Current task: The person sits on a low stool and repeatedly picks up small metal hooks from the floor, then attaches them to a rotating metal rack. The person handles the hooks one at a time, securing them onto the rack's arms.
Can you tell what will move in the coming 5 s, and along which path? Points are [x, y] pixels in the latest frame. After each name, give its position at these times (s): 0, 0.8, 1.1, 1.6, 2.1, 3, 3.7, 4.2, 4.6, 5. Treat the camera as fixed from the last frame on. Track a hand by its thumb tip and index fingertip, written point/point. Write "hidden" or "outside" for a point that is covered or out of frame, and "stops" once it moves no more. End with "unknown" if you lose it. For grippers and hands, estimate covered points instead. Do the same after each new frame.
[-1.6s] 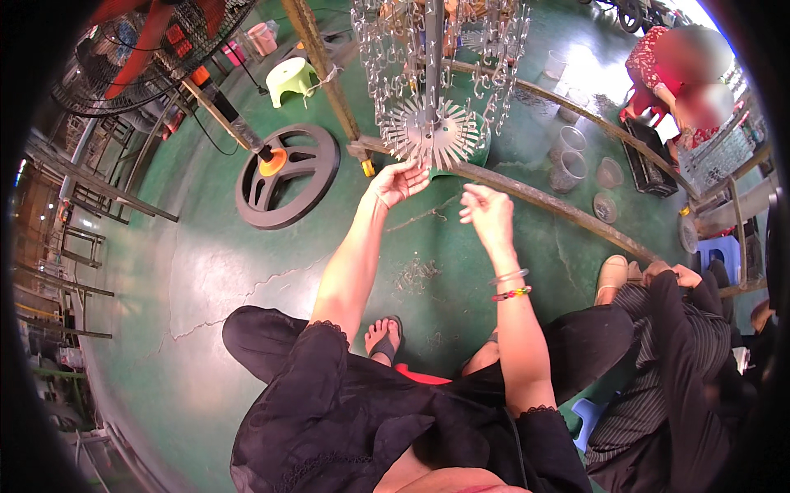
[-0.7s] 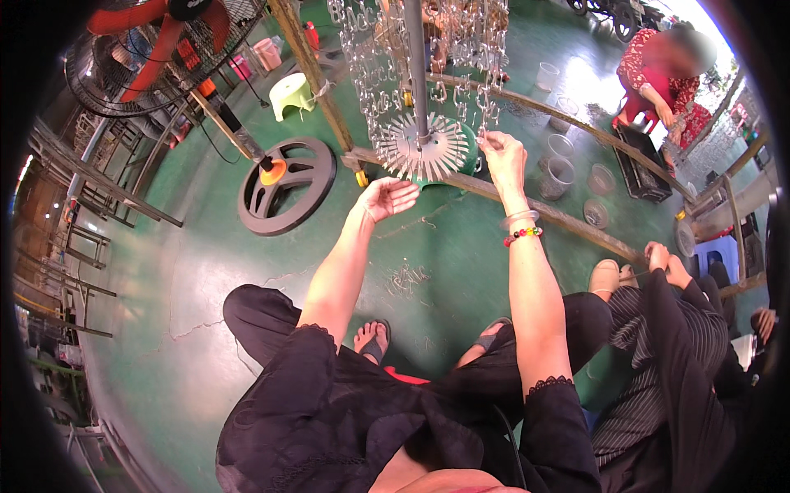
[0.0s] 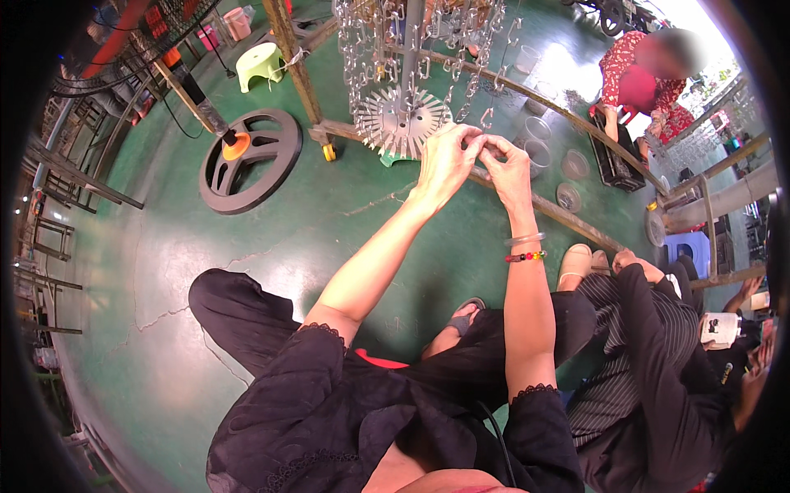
small metal hook: hidden [470, 153] [467, 156] [474, 150] [490, 154] hidden hidden hidden hidden hidden
small metal hook: hidden hidden hidden hidden [467, 146] [420, 160] [393, 152] [395, 160] [417, 164] hidden
left hand: [481, 140]/[476, 129] [470, 147]/[466, 139] [468, 145]/[466, 138] [466, 145]/[464, 139] [465, 145]/[462, 136] [421, 143]/[424, 139] [407, 133]/[409, 131] [397, 143]/[401, 142] [417, 148]/[416, 143] [420, 152]/[416, 148]
right hand: [477, 148]/[478, 139] [478, 150]/[477, 148] [478, 148]/[479, 146] [485, 142]/[488, 139] [500, 147]/[500, 144] [455, 133]/[453, 120] [431, 108]/[420, 109] [429, 124]/[426, 118] [432, 137]/[432, 133] [434, 142]/[435, 136]

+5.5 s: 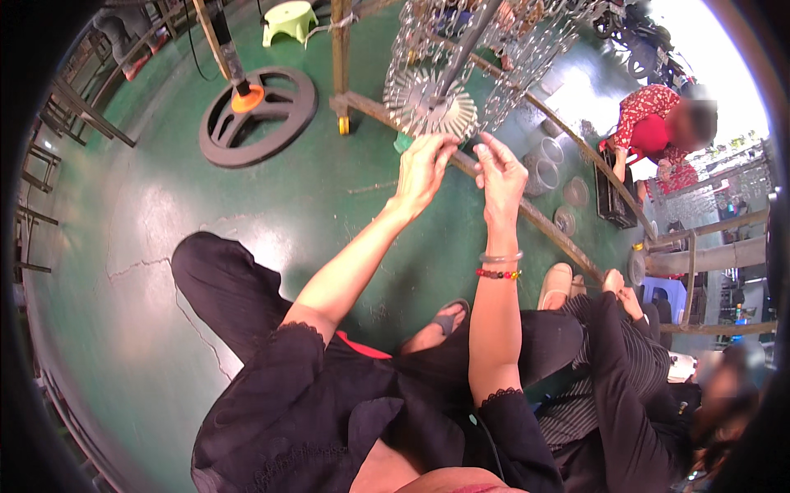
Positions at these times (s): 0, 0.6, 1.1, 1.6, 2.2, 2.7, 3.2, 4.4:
left hand: [453, 150]/[454, 138] [447, 161]/[452, 143] [391, 162]/[402, 148] [350, 144]/[347, 134] [456, 141]/[448, 131] [467, 162]/[468, 153] [452, 177]/[448, 169] [383, 326]/[379, 323]
right hand: [479, 147]/[483, 136] [452, 154]/[455, 145] [465, 134]/[465, 133] [459, 132]/[460, 132] [446, 150]/[450, 151] [489, 152]/[487, 142] [473, 175]/[466, 172] [481, 212]/[491, 202]

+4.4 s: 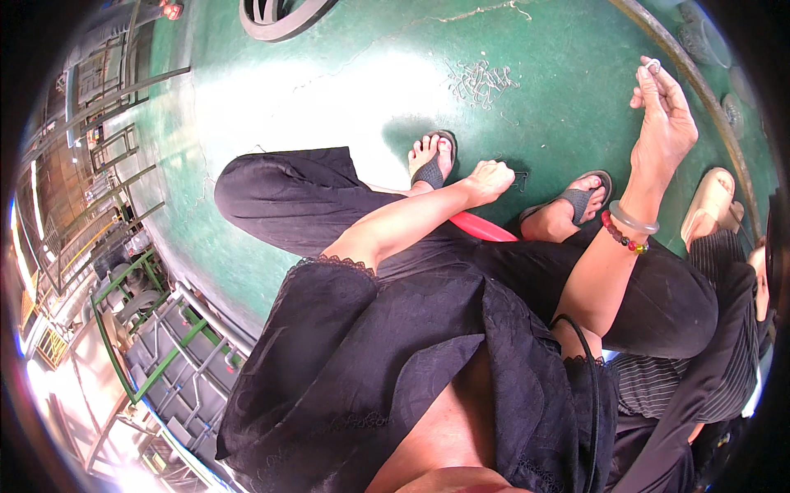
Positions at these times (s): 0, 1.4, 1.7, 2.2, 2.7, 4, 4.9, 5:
small metal hook: [650, 68] [550, 49] [559, 27] [578, 12] outside hidden hidden hidden
left hand: [504, 187]/[499, 183] [525, 31]/[525, 29] [558, 16]/[551, 12] outside outside outside [550, 37]/[566, 42] [543, 38]/[558, 44]
right hand: [639, 70]/[653, 57] [556, 54]/[556, 37] [566, 41]/[569, 20] unknown

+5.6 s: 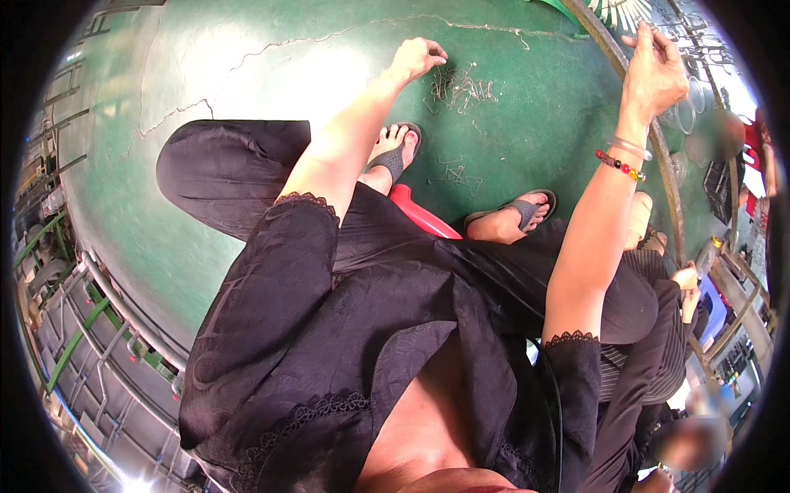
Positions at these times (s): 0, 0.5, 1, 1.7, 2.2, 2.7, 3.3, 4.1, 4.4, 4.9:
left hand: [446, 63]/[444, 58] [466, 78]/[460, 74] [451, 55]/[452, 48] [459, 76]/[461, 69] [454, 146]/[455, 143] [461, 176]/[461, 172] [510, 119]/[513, 116] [596, 26]/[600, 26] [600, 39]/[606, 42] outside
right hand: [640, 25]/[645, 29] [631, 19]/[633, 18] outside [642, 8]/[641, 9] unknown

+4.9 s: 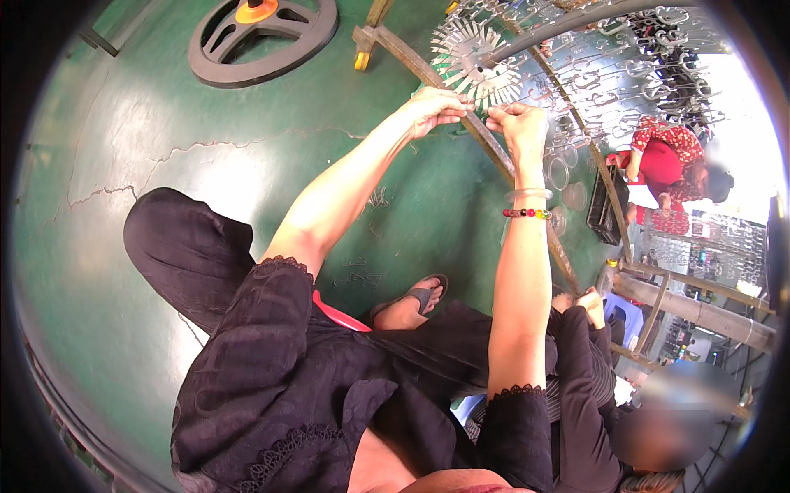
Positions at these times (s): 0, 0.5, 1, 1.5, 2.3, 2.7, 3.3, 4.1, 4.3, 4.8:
metal rack with spoked disc and hanging hooks: [476, 64] [472, 55] [474, 62] [478, 65] [476, 64] [476, 66] [476, 70] [478, 82] stops
left hand: [464, 103]/[467, 101] [466, 91]/[468, 97] [470, 98]/[472, 102] [470, 102]/[473, 106] [467, 102]/[469, 106] [466, 102]/[469, 106] [452, 97]/[457, 100] [444, 118]/[460, 100] [444, 118]/[461, 100] [436, 133]/[453, 118]
right hand: [490, 110]/[492, 112] [488, 100]/[489, 102] [489, 104]/[491, 106] [489, 106]/[489, 106] [487, 105]/[489, 108] [490, 103]/[489, 112] [458, 126]/[471, 118] [515, 124]/[518, 118] [519, 128]/[518, 124] [523, 143]/[525, 139]

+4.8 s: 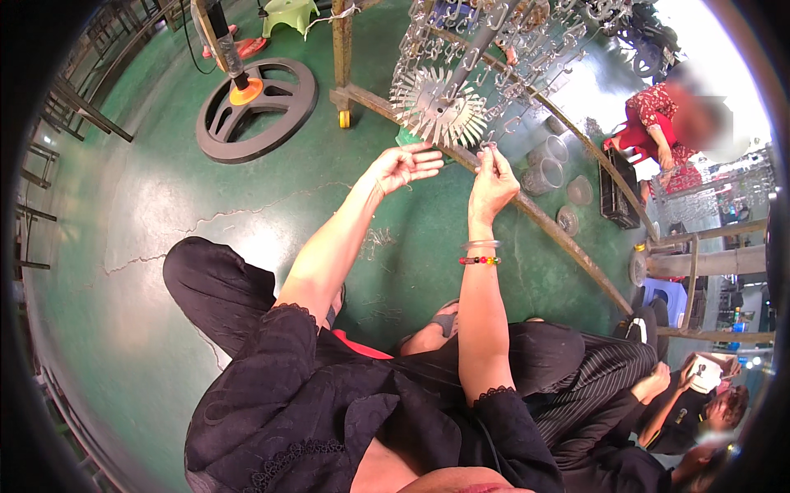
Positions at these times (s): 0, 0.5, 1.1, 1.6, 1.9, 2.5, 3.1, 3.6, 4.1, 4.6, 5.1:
left hand: [413, 165]/[429, 148] [476, 167]/[480, 159] [463, 161]/[470, 161] [468, 159]/[475, 157] [464, 161]/[472, 160] [465, 156]/[473, 160] [449, 170]/[459, 172] [469, 144]/[466, 136] [470, 144]/[471, 135] [488, 161]/[491, 152] [489, 225]/[491, 223]
right hand: [486, 149]/[488, 145] [480, 171]/[483, 168] [482, 153]/[478, 144] [476, 156]/[478, 150] [476, 151]/[479, 149] [475, 162]/[482, 156] [471, 128]/[476, 126] [474, 136]/[476, 137] [489, 145]/[494, 132] [508, 146]/[501, 139] [496, 219]/[499, 207]

